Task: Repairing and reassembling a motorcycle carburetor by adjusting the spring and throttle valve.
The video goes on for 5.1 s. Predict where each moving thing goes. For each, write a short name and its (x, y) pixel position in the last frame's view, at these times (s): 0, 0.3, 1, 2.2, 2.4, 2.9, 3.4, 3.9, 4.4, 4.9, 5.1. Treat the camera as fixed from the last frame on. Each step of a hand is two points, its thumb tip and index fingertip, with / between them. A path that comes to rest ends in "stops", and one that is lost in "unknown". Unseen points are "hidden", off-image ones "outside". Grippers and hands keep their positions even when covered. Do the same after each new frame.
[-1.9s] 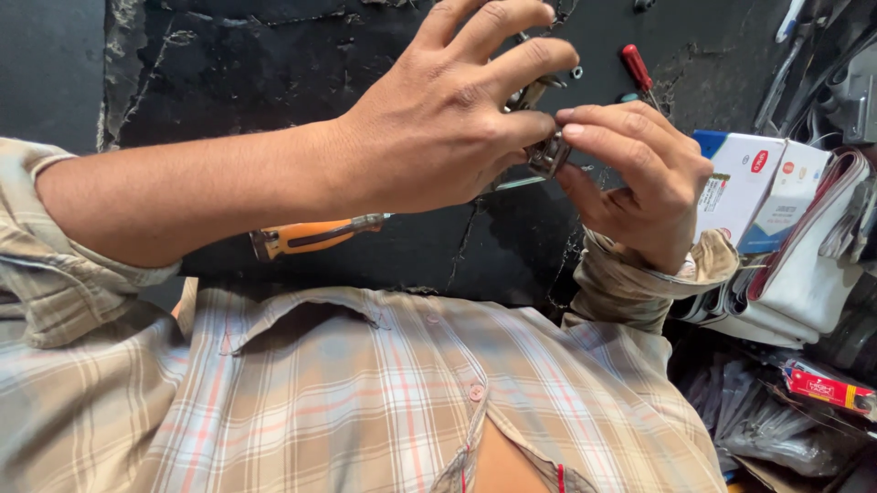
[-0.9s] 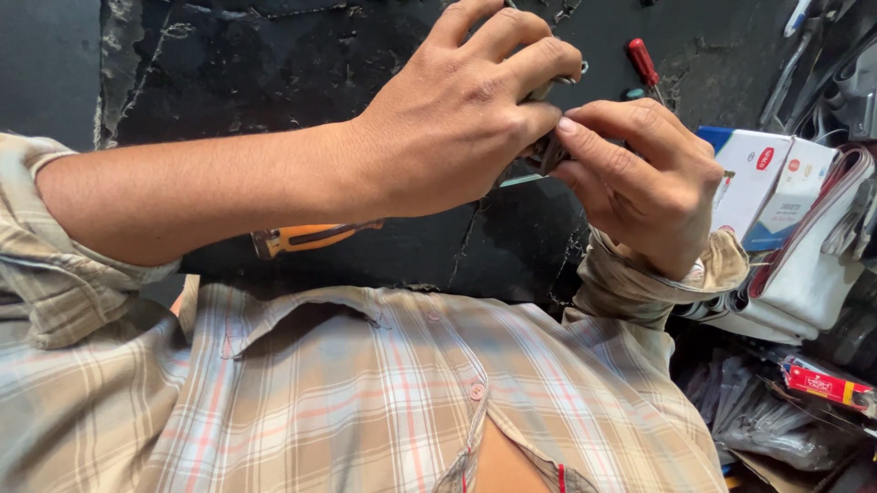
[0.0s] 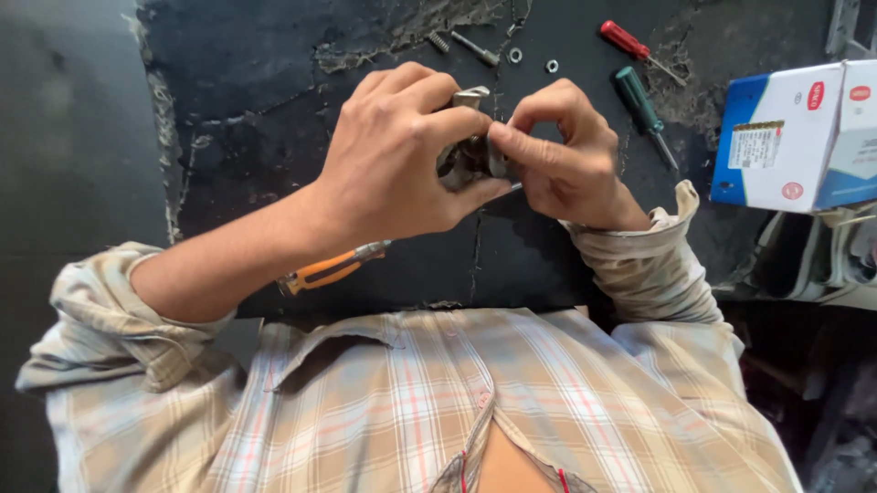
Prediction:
metal carburetor body with round cap: (473, 148) (482, 145) (404, 158) (461, 161) (459, 159) (455, 156) (452, 158) (447, 158) (436, 159) stops
round metal throttle lever: hidden hidden (375, 235) (397, 220) (396, 218) (370, 213) (366, 228) (368, 232) stops
silver coiled throttle return spring: hidden hidden (397, 205) (415, 212) (415, 211) (411, 210) (408, 208) (412, 211) (397, 207) (404, 212) (405, 210)
left hand: (496, 189)/(479, 132) (507, 176)/(488, 124) (380, 245)/(394, 211) (411, 249)/(396, 179) (412, 250)/(392, 177) (392, 239)/(370, 172) (406, 227)/(390, 202) (402, 225)/(397, 192) (387, 220)/(406, 205) (396, 242)/(394, 205) (390, 234)/(394, 202)
right hand: (521, 140)/(490, 126) (508, 150)/(495, 120) (439, 229)/(430, 130) (429, 224)/(431, 192) (430, 224)/(429, 193) (431, 224)/(430, 193) (429, 226)/(425, 194) (426, 231)/(423, 191) (408, 227)/(407, 198) stops

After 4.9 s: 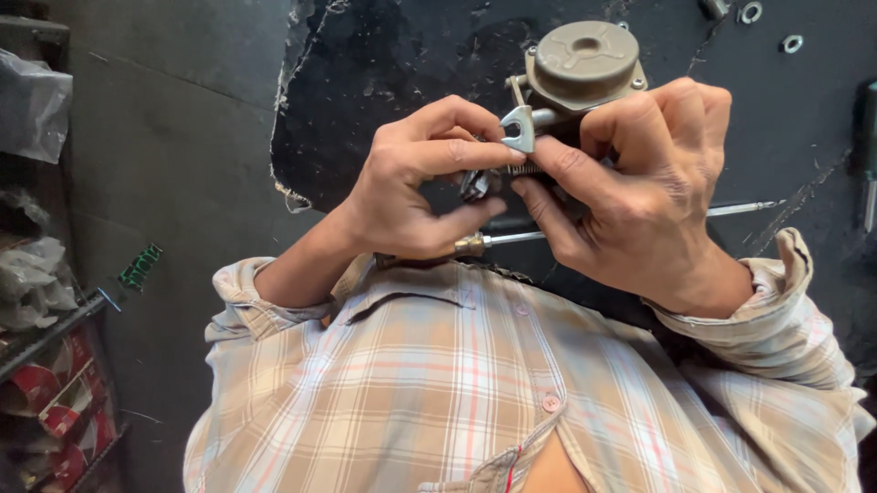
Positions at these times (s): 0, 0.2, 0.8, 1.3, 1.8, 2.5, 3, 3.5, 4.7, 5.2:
round metal throttle lever: (476, 183) (476, 181) (482, 155) (488, 167) (494, 168) (497, 171) (468, 155) (473, 155) (501, 157) (498, 161)
left hand: (500, 194)/(514, 155) (497, 184)/(516, 152) (473, 185)/(503, 123) (487, 201)/(492, 130) (497, 204)/(493, 131) (500, 204)/(496, 135) (467, 176)/(469, 118) (469, 175)/(473, 111) (493, 108)/(496, 190) (491, 114)/(492, 192)

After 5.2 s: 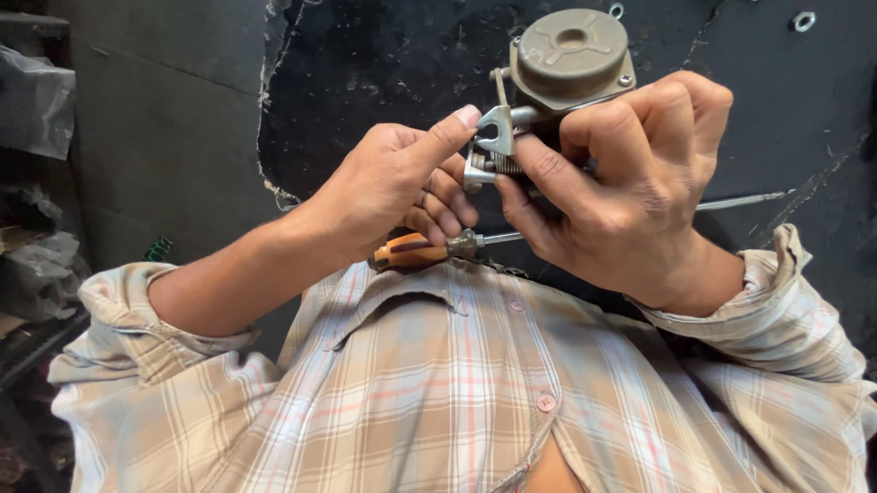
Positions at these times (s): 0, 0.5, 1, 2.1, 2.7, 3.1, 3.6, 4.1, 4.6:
metal carburetor body with round cap: (566, 107) (566, 108) (566, 109) (576, 107) (576, 109) (588, 110) (580, 111) (572, 109) (571, 111)
left hand: (463, 115)/(472, 194) (462, 118)/(473, 192) (467, 138)/(470, 181) (478, 190)/(483, 136) (484, 198)/(491, 135) (492, 204)/(493, 135) (484, 205)/(490, 138) (478, 182)/(491, 143) (478, 177)/(491, 147)
right hand: (504, 188)/(520, 152) (509, 190)/(521, 151) (508, 187)/(522, 155) (511, 195)/(531, 155) (509, 195)/(531, 158) (514, 195)/(539, 164) (518, 194)/(533, 158) stops

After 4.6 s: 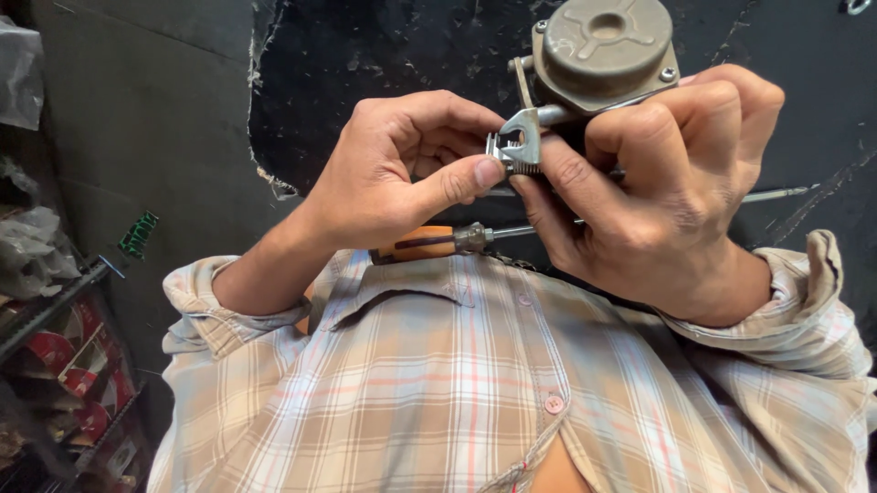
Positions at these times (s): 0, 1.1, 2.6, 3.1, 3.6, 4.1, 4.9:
metal carburetor body with round cap: (596, 99) (598, 100) (597, 95) (600, 95) (637, 81) (610, 93) (621, 81)
round metal throttle lever: (495, 149) (491, 151) (490, 158) (467, 150) (455, 160) (460, 131) (458, 145)
silver coiled throttle return spring: (523, 164) (524, 166) (525, 163) (521, 165) (621, 115) (541, 115) (554, 120)
left hand: (491, 167)/(506, 135) (491, 174)/(501, 131) (487, 162)/(497, 120) (455, 149)/(470, 112) (529, 212)/(511, 102) (536, 144)/(518, 90) (532, 152)/(530, 91)
right hand: (530, 186)/(547, 147) (530, 189)/(546, 149) (530, 188)/(550, 144) (526, 190)/(553, 145) (576, 190)/(678, 101) (578, 160)/(652, 119) (590, 163)/(652, 137)

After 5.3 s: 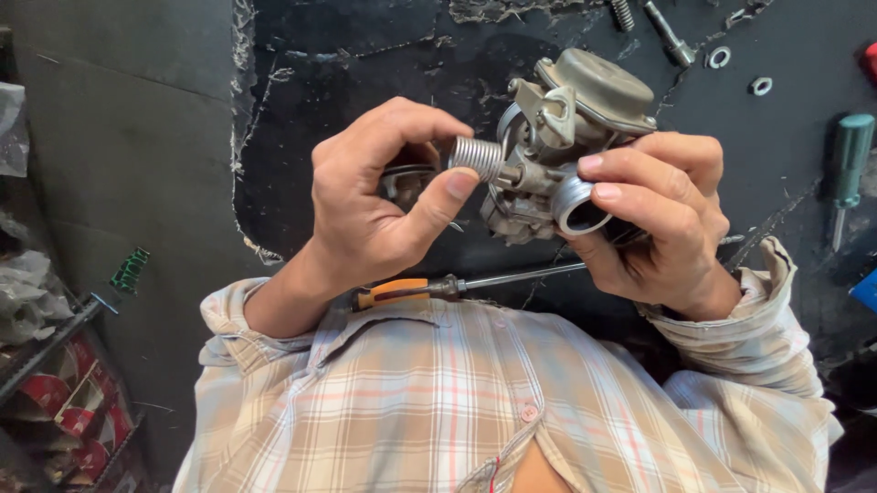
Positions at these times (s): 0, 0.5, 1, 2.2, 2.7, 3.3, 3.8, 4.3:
round metal throttle lever: (408, 185) (403, 171) hidden hidden (435, 191) hidden hidden (444, 153)
silver coiled throttle return spring: (476, 157) (474, 169) (495, 169) (510, 178) (505, 193) (517, 197) (522, 179) (528, 178)
left hand: (481, 176)/(464, 143) (475, 149)/(443, 188) (502, 113)/(455, 199) (507, 126)/(466, 182) (507, 212)/(477, 188) (496, 205)/(504, 171) (504, 196)/(516, 167) (463, 209)/(486, 129)
right hand: (551, 208)/(602, 183) (549, 205)/(595, 184) (544, 205)/(580, 185) (534, 215)/(568, 186) (515, 221)/(532, 192) (521, 215)/(529, 171) (515, 190)/(523, 141) (517, 197)/(527, 154)

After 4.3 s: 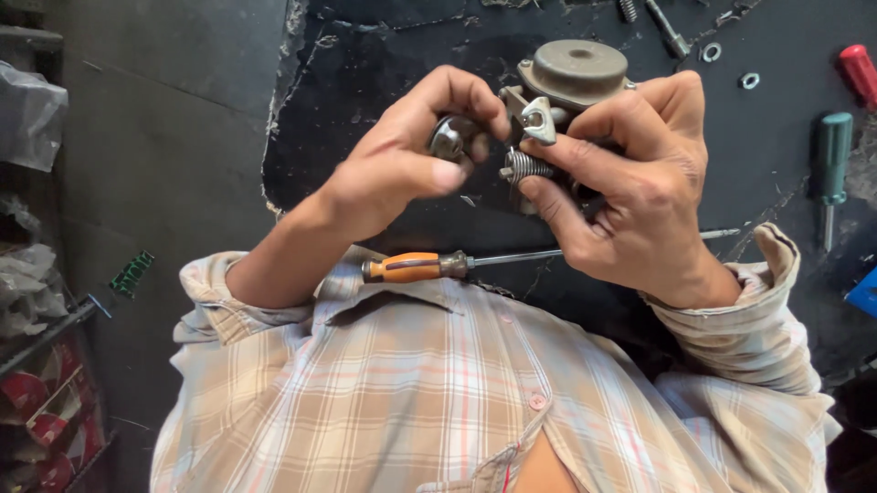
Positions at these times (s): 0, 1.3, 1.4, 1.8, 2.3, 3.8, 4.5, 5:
round metal throttle lever: (451, 140) (482, 189) (480, 189) (483, 175) (493, 176) (476, 186) (481, 187) (487, 183)
silver coiled throttle return spring: (529, 166) (518, 167) (515, 169) (513, 172) (518, 173) (514, 181) (514, 180) (520, 178)
left hand: (467, 192)/(490, 120) (490, 152)/(482, 158) (492, 158)/(480, 155) (506, 193)/(472, 147) (521, 225)/(486, 150) (473, 149)/(478, 201) (479, 142)/(470, 186) (483, 138)/(477, 159)
right hand: (519, 185)/(529, 142) (517, 185)/(537, 153) (515, 186)/(535, 155) (515, 190)/(535, 160) (523, 190)/(540, 161) (512, 197)/(532, 167) (518, 198)/(535, 166) (530, 196)/(547, 168)

